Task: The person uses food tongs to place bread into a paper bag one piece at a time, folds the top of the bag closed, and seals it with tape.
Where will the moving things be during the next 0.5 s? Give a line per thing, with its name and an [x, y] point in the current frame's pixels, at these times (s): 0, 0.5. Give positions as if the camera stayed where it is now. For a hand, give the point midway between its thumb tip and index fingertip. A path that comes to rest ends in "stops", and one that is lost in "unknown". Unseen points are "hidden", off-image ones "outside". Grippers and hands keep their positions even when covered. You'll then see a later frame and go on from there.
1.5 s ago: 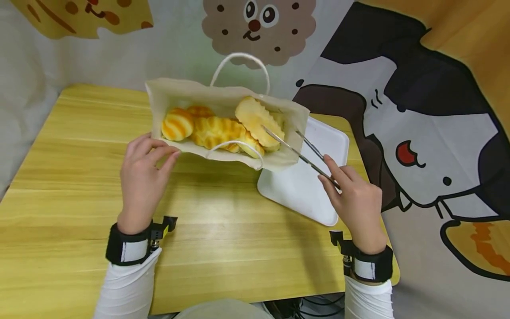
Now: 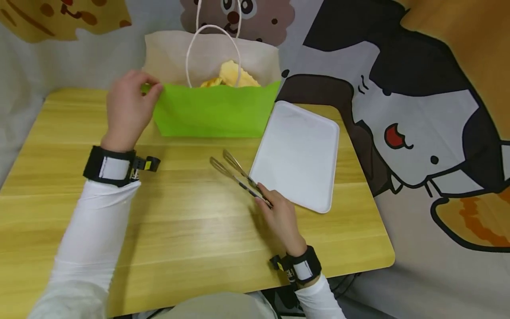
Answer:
metal food tongs: [243, 180] [232, 176]
left hand: [162, 82] [158, 69]
right hand: [261, 193] [246, 194]

